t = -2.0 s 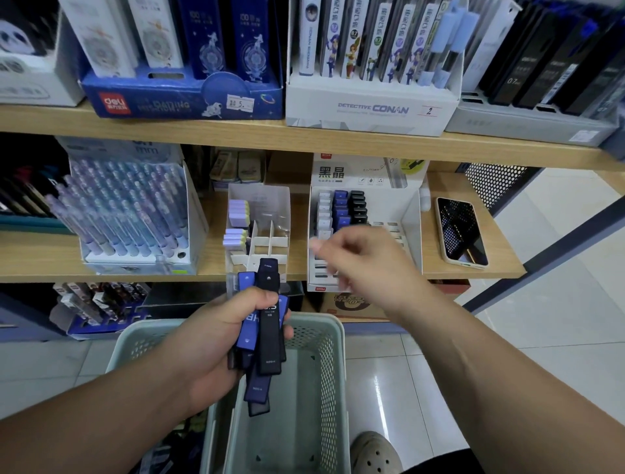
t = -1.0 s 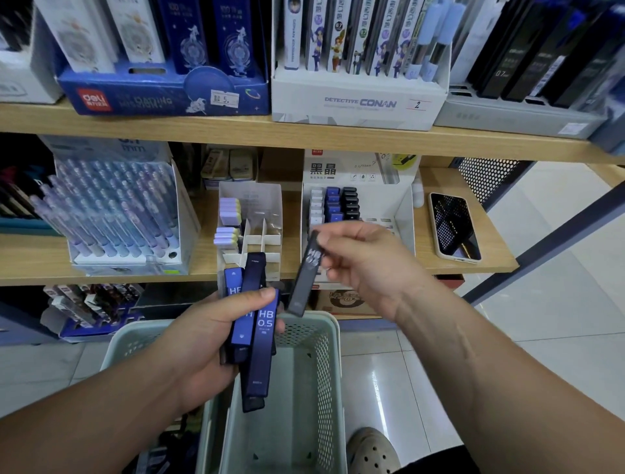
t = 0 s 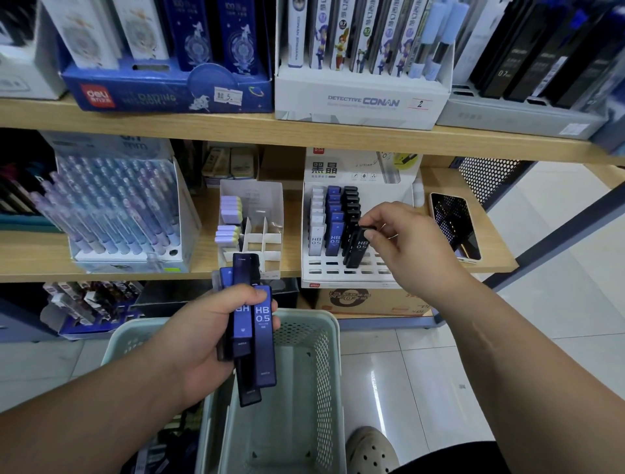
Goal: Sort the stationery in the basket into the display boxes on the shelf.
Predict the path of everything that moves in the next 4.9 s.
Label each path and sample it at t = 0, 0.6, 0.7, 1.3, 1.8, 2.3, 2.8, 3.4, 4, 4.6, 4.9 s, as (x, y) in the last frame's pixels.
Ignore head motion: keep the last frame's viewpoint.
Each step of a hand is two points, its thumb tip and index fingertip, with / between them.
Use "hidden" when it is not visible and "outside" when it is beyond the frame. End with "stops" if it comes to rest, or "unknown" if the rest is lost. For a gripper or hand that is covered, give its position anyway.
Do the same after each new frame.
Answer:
bunch of blue, black and white lead cases: (248, 328) (248, 327) (249, 327) (248, 326) (245, 326) (234, 329) (231, 331) (240, 339) (226, 319) (228, 321) (237, 319)
black pencil lead case: (357, 247) (357, 255) (357, 254) (352, 255) (341, 247) stops
blue pencil lead case: (264, 335) (265, 336) (265, 336) (266, 334) (273, 342) (345, 226) (336, 246) hidden hidden hidden hidden
blue pencil lead case: hidden hidden hidden hidden (250, 294) (241, 300) (236, 302) (253, 315) (276, 292) (347, 241) (337, 247)
black pencil lead case: hidden hidden hidden hidden hidden hidden hidden hidden (240, 298) (242, 306) (253, 303)
left hand: (267, 297)/(276, 298) (273, 300)/(279, 295) (273, 298)/(280, 296) (271, 297)/(277, 290) (280, 300)/(290, 285) (270, 302)/(267, 296) (267, 302)/(264, 294) (290, 323)/(286, 301) (264, 291)/(269, 278) (244, 286)/(257, 288) (255, 286)/(266, 289)
right hand: (370, 232)/(362, 225) (366, 236)/(357, 227) (366, 236)/(357, 228) (347, 238)/(352, 225) (273, 287)/(271, 291) (367, 206)/(364, 197) (345, 233)/(337, 226) (252, 277)/(269, 261) (304, 307)/(298, 274) (350, 220)/(356, 204) (346, 235)/(344, 224)

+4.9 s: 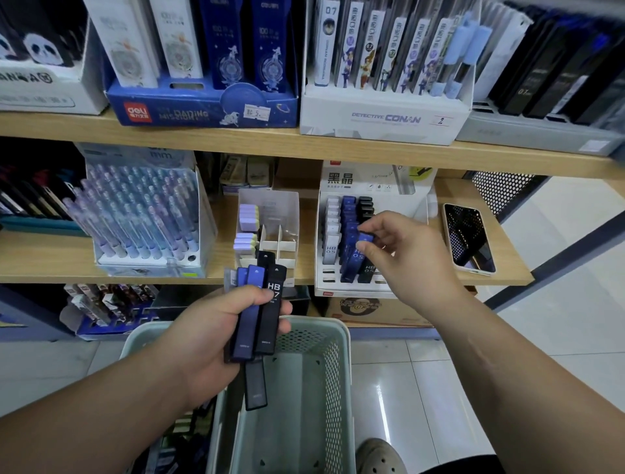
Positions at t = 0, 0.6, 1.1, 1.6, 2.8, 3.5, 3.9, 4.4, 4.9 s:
bunch of blue, black and white lead cases: (255, 325) (254, 326) (266, 328) (273, 314) (272, 314) (269, 303) (271, 305) (272, 305) (282, 324)
blue pencil lead case: (355, 258) (349, 266) (343, 264) (335, 260) stops
black pencil lead case: (270, 310) (271, 310) (286, 315) (388, 244) (398, 207) (377, 208) (375, 211) (375, 206) (375, 206)
black pencil lead case: hidden (264, 260) (283, 258) (290, 276) (285, 285) (285, 274) (287, 271) (287, 269) (305, 275)
blue pencil lead case: hidden hidden (266, 318) (278, 302) (273, 307) (276, 295) (281, 295) (283, 296) (300, 319)
blue pencil lead case: hidden hidden hidden hidden hidden (261, 297) (264, 297) (264, 297) (274, 313)
left hand: (273, 293)/(283, 296) (276, 295)/(285, 293) (293, 302)/(302, 293) (299, 281)/(306, 280) (289, 289)/(300, 287) (285, 275)/(299, 276) (290, 274)/(301, 274) (293, 273)/(302, 273) (317, 298)/(321, 293)
right hand: (361, 245)/(360, 234) (353, 258)/(348, 247) (314, 258)/(313, 258) (396, 214)/(396, 215) (404, 200)/(402, 193) (385, 202)/(379, 194) (388, 201)/(379, 189) (384, 217)/(378, 185) (307, 254)/(308, 263)

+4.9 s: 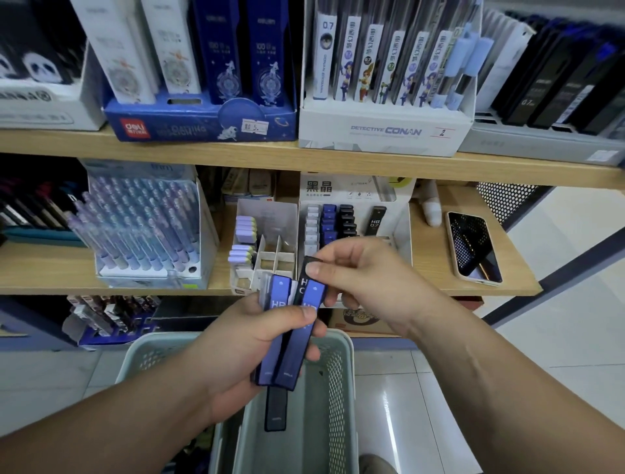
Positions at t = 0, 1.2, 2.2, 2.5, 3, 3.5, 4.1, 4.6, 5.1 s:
bunch of blue, black and white lead cases: (281, 340) (268, 325) (268, 343) (272, 336) (273, 325) (273, 325) (275, 325) (282, 328) (274, 339)
black pencil lead case: (306, 288) (378, 227) stops
blue pencil lead case: (300, 335) (284, 310) (357, 274) (424, 224) (398, 219) (394, 222) stops
blue pencil lead case: (273, 329) (266, 312) (275, 335) (284, 325) (289, 309) (287, 307) (292, 308) (298, 307) (381, 220)
left hand: (317, 314)/(322, 307) (287, 294)/(299, 296) (304, 301)/(308, 301) (291, 294)/(310, 301) (291, 289)/(314, 294) (291, 287)/(313, 291) (293, 288)/(316, 293) (305, 287)/(324, 296) (290, 283)/(316, 289)
right hand: (308, 267)/(309, 276) (392, 217)/(380, 205) (373, 245)/(377, 245) (439, 214)/(436, 205) (407, 215)/(400, 205) (404, 216)/(396, 206) (404, 228)/(396, 194) (333, 233)/(337, 248) (413, 208)/(413, 206)

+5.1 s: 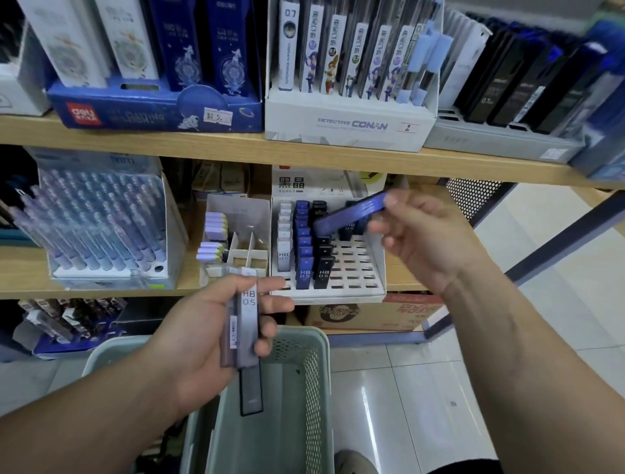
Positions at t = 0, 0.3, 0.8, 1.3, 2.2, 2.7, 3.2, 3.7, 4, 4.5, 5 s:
bunch of blue, black and white lead cases: (244, 337) (235, 331) (233, 324) (229, 320) (246, 327) (253, 349) (220, 349) (187, 350) (199, 348) (213, 363) hidden
blue pencil lead case: (350, 214) (390, 219) (369, 223) (367, 224) (370, 230) stops
white translucent lead case: (248, 321) (238, 316) (239, 305) (235, 294) (258, 300) (277, 317) (282, 248) (279, 259) (277, 261) hidden hidden
white translucent lead case: (230, 324) (221, 322) (218, 313) (215, 309) (232, 318) (244, 331) (218, 330) (192, 319) (206, 315) (245, 289) (280, 267)
black pencil lead case: (250, 376) (240, 370) (238, 362) (237, 361) (251, 371) (250, 392) (227, 382) (190, 387) (203, 371) (216, 373) (204, 348)
left hand: (261, 280)/(287, 285) (257, 275)/(263, 283) (247, 278)/(262, 278) (243, 261)/(259, 259) (269, 281)/(280, 282) (291, 293)/(295, 294) (231, 305)/(255, 296) (195, 280)/(231, 292) (213, 285)/(234, 287) (246, 288)/(252, 287) (194, 293)/(219, 295)
right hand: (383, 203)/(383, 201) (415, 207)/(414, 205) (384, 209)/(379, 204) (378, 215)/(373, 207) (375, 244)/(389, 219) (294, 276)/(295, 273) (293, 230)/(291, 227) (282, 245)/(279, 240) (279, 245)/(276, 239) (256, 257)/(252, 253) (283, 247)/(278, 238)

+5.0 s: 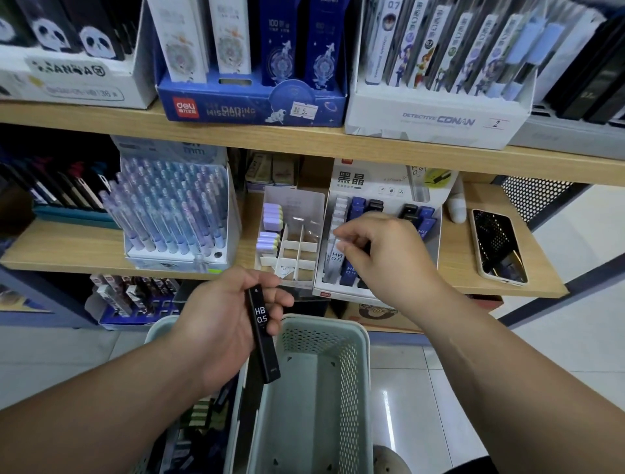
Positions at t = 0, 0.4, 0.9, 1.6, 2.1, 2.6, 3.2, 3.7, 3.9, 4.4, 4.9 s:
black pencil lead case: (263, 333) (260, 323) (265, 309) (322, 292) (436, 225) (407, 234) (407, 237) (400, 240) (400, 240) hidden hidden
left hand: (258, 280)/(280, 284) (256, 276)/(254, 285) (259, 262)/(266, 265) (325, 208)/(349, 224) (333, 241)/(339, 226) (334, 239)/(340, 224) (297, 265)/(305, 256) (112, 413)/(105, 391) (132, 406)/(129, 371) (185, 390)/(204, 351) (209, 392)/(208, 350)
right hand: (340, 241)/(335, 232) (339, 241)/(333, 230) (338, 247)/(330, 236) (336, 268)/(341, 261) (457, 214)/(459, 203) (420, 223)/(414, 212) (421, 230)/(418, 223) (261, 353)/(267, 347) (240, 394)/(259, 360) (238, 390)/(270, 360) (233, 389)/(256, 367)

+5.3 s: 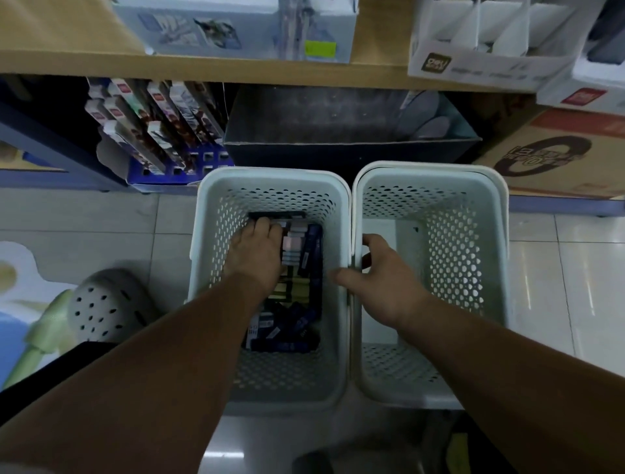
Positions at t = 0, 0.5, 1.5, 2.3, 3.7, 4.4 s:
empty pale green basket: (432, 283) (432, 281) (432, 280) (453, 290) stops
left hand: (281, 262)/(277, 227) (269, 265)/(277, 228) (290, 269)/(279, 259) (302, 249)/(318, 243) unknown
right hand: (329, 267)/(352, 237) (331, 266)/(352, 235) (333, 269)/(354, 237) (326, 214)/(346, 229) unknown

